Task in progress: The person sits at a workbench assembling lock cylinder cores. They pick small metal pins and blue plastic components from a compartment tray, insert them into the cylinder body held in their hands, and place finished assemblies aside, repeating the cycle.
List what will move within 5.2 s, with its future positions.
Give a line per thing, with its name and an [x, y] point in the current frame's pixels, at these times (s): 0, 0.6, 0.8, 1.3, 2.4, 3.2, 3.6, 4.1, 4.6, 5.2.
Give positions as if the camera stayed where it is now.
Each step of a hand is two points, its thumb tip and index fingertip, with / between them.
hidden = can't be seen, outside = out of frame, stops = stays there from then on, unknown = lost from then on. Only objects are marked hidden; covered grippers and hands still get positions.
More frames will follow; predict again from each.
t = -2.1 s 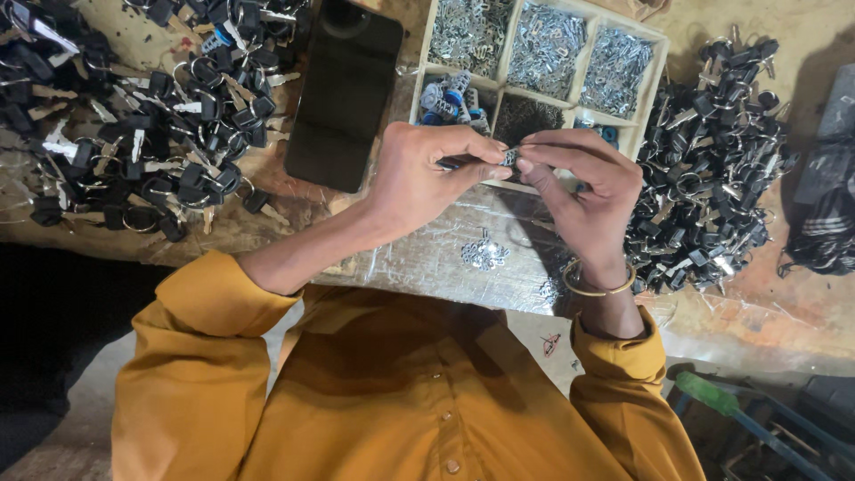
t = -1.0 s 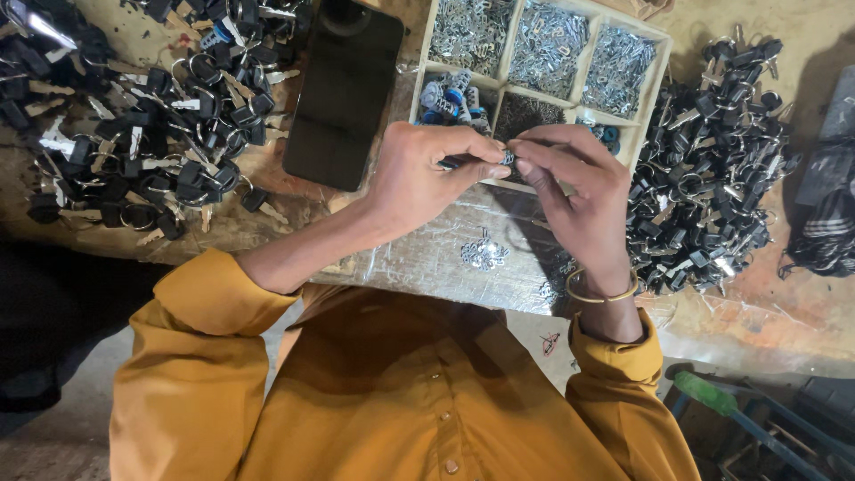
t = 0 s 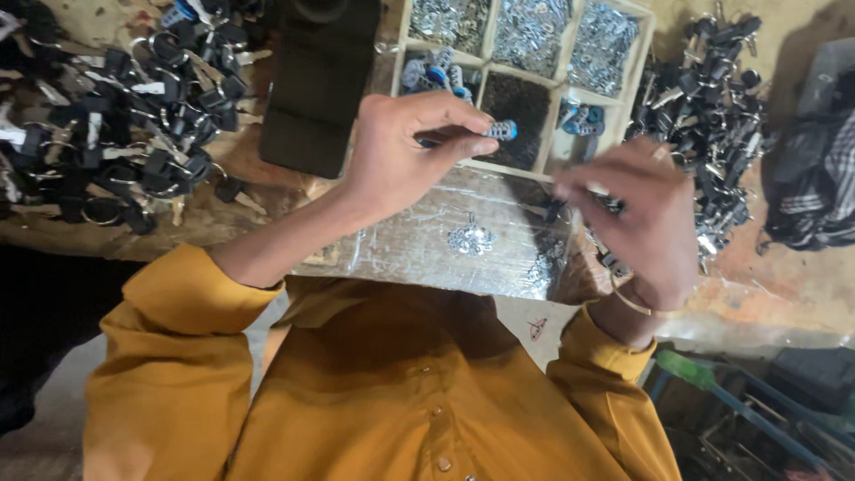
blue-capped lock cylinder core: [500, 131] [430, 177] [366, 197] [413, 279] [441, 279] [443, 278] [451, 279] [447, 289] [441, 278] [446, 276]
left hand: [488, 144]/[485, 127] [414, 191]/[407, 174] [355, 211]/[341, 196] [402, 290]/[401, 272] [424, 290]/[428, 275] [436, 292]/[434, 273] [439, 297]/[440, 283] [437, 304]/[434, 288] [434, 293]/[430, 274] [438, 292]/[435, 274]
right hand: [558, 184]/[561, 163] [444, 256]/[447, 236] [374, 275]/[373, 230] [452, 296]/[451, 290] [463, 287]/[476, 266] [473, 288]/[480, 280] [459, 293]/[470, 286] [508, 280]/[528, 262] [491, 306]/[491, 300] [477, 282]/[479, 278]

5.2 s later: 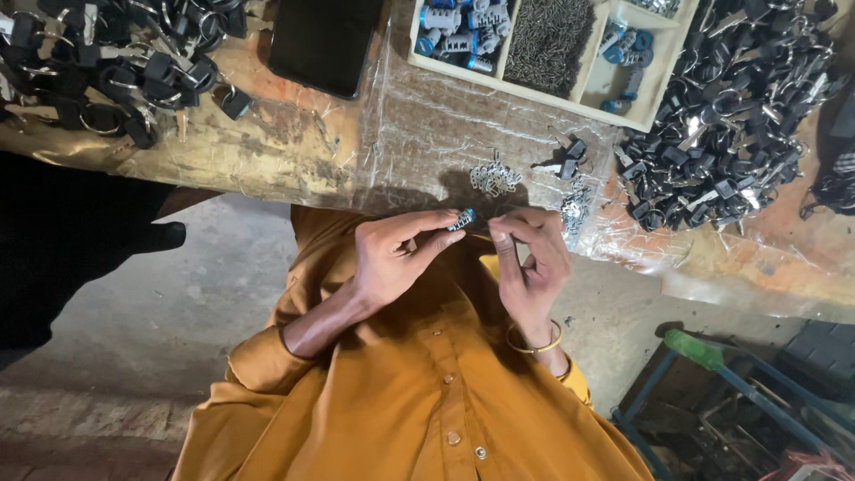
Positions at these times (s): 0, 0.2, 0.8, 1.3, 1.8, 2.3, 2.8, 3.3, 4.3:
blue-capped lock cylinder core: [462, 219] [462, 219] [466, 222] [456, 218] [457, 219] [458, 224] [451, 219] [457, 221] [370, 201]
left hand: [453, 236]/[452, 216] [453, 237]/[452, 215] [448, 239]/[453, 223] [447, 234]/[445, 214] [450, 235]/[445, 214] [447, 239]/[447, 224] [444, 234]/[440, 215] [449, 237]/[447, 215] [368, 216]/[352, 203]
right hand: [495, 227]/[498, 221] [490, 226]/[492, 227] [470, 238]/[485, 224] [482, 243]/[490, 234] [471, 231]/[484, 223] [470, 232]/[478, 216] [478, 240]/[501, 213] [488, 248]/[495, 242] [388, 217]/[406, 153]

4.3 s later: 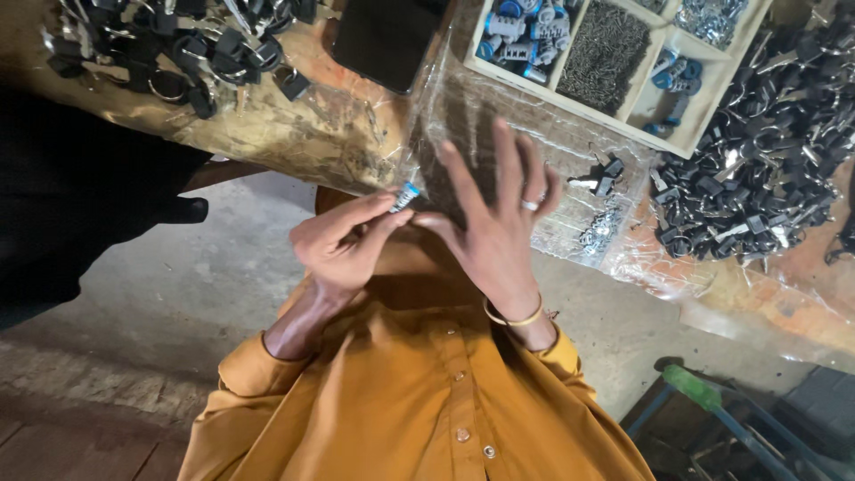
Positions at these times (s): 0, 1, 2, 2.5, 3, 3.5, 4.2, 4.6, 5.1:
blue-capped lock cylinder core: [405, 198] [473, 217] [491, 235] [473, 236] [489, 257] hidden hidden hidden hidden
black-headed keys on a ring: [604, 175] [604, 175] [589, 252] [516, 252] [510, 254] hidden hidden hidden hidden
left hand: [401, 212]/[387, 198] [447, 236]/[460, 220] [477, 239]/[488, 221] [470, 239]/[427, 225] [474, 258]/[435, 241] [418, 168]/[403, 157] [417, 169]/[406, 157] stops
right hand: [420, 216]/[447, 155] [477, 238]/[501, 220] [575, 255]/[594, 242] [513, 261]/[517, 250] [539, 268]/[521, 249] outside outside outside outside

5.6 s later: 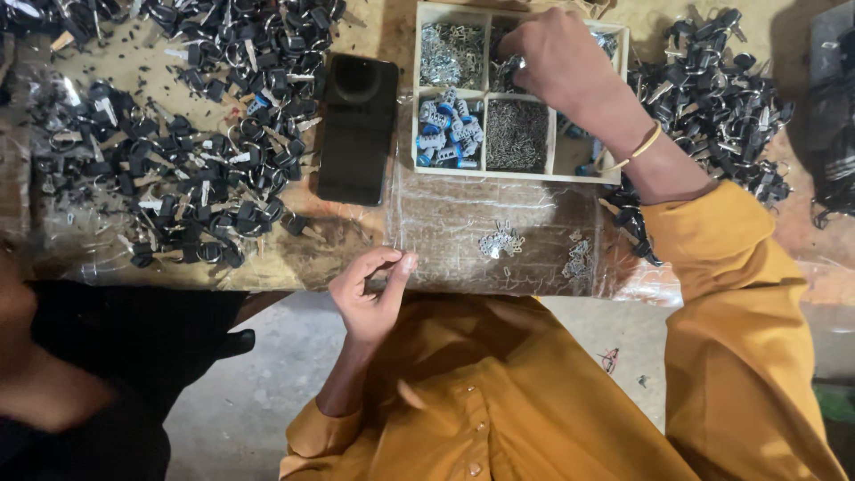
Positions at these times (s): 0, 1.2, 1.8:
pinch of small metal wafers: [516, 63] [533, 52] [529, 194]
left hand: [407, 260]/[395, 254] [436, 230]/[465, 184] [450, 248]/[477, 173]
right hand: [519, 81]/[506, 57] [524, 73]/[516, 51] [524, 206]/[506, 194]

